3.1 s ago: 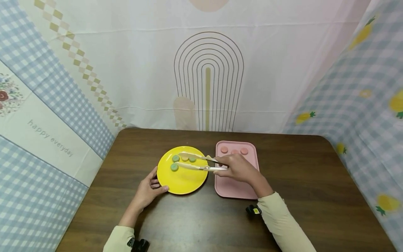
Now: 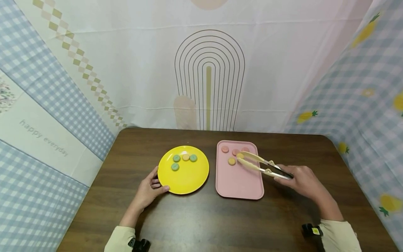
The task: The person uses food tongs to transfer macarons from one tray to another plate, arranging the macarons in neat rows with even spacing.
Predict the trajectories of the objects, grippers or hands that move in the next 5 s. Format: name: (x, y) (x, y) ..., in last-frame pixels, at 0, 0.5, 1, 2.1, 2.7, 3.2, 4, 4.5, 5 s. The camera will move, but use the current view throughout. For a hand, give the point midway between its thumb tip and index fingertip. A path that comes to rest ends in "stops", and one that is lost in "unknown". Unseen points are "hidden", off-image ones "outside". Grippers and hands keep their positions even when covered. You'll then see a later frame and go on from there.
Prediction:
food tongs with cream tips: (266, 167) (252, 162) (229, 159) (207, 166) (207, 166) (213, 161) (241, 157) (251, 161) (254, 166)
yellow macaron: (240, 156) (226, 153) (204, 153) (185, 164) stops
right hand: (278, 172) (264, 168) (242, 164) (220, 172) (218, 171) (225, 166) (255, 161) (263, 167) (266, 171)

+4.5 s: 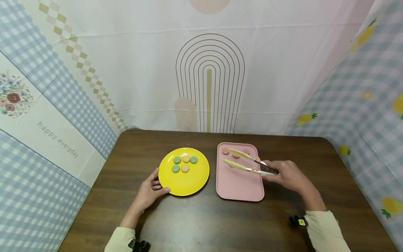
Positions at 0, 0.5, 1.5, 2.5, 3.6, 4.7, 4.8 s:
food tongs with cream tips: (251, 163) (254, 168) (256, 171) (255, 168) (231, 161) (216, 168) (216, 168)
yellow macaron: (232, 164) (232, 164) (232, 163) (231, 159) (206, 155) (194, 166) (194, 166)
right hand: (263, 169) (266, 173) (267, 175) (267, 173) (243, 167) (229, 173) (228, 173)

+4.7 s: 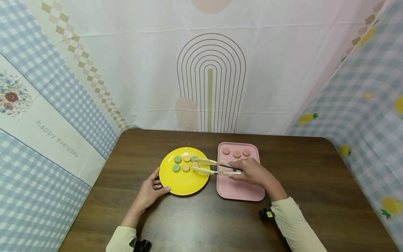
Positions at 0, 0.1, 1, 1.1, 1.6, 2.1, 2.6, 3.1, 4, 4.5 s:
food tongs with cream tips: (217, 167) (217, 167) (224, 164) (228, 163) (249, 157) (264, 156) (269, 159) stops
right hand: (230, 173) (229, 173) (237, 169) (240, 168) (259, 161) (276, 162) (280, 165) stops

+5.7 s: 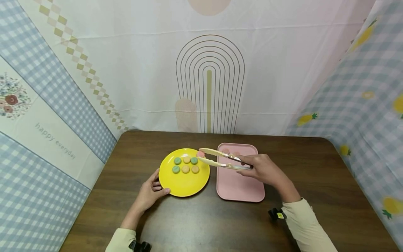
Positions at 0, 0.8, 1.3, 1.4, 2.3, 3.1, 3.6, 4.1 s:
food tongs with cream tips: (226, 160) (201, 171) (197, 177) (197, 177) (205, 168) (243, 154) (255, 156) (258, 161)
pink macaron: (201, 154) (178, 169) (175, 177) stops
right hand: (238, 165) (214, 175) (209, 179) (209, 180) (218, 173) (255, 158) (267, 161) (269, 166)

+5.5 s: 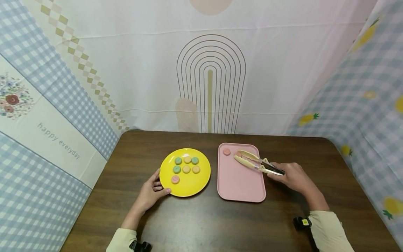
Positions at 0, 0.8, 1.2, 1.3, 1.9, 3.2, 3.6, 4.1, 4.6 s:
food tongs with cream tips: (260, 164) (258, 162) (250, 161) (246, 160) (227, 167) (209, 181) (209, 181) (209, 180) (212, 176)
pink macaron: (237, 154) (235, 151) (225, 151) (221, 151) (202, 160) (186, 179) stops
right hand: (271, 169) (270, 167) (261, 167) (258, 167) (239, 172) (221, 186) (221, 186) (221, 185) (224, 180)

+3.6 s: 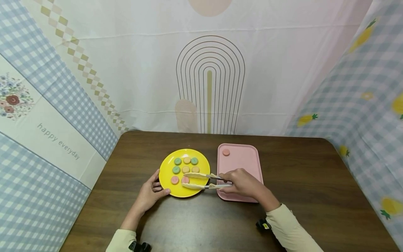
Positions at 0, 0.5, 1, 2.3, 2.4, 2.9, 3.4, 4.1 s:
food tongs with cream tips: (208, 181) (209, 181) (212, 177) (236, 155) (238, 153) (248, 150) (251, 152) (249, 156)
right hand: (220, 186) (220, 185) (223, 180) (250, 162) (251, 158) (259, 154) (262, 154) (260, 158)

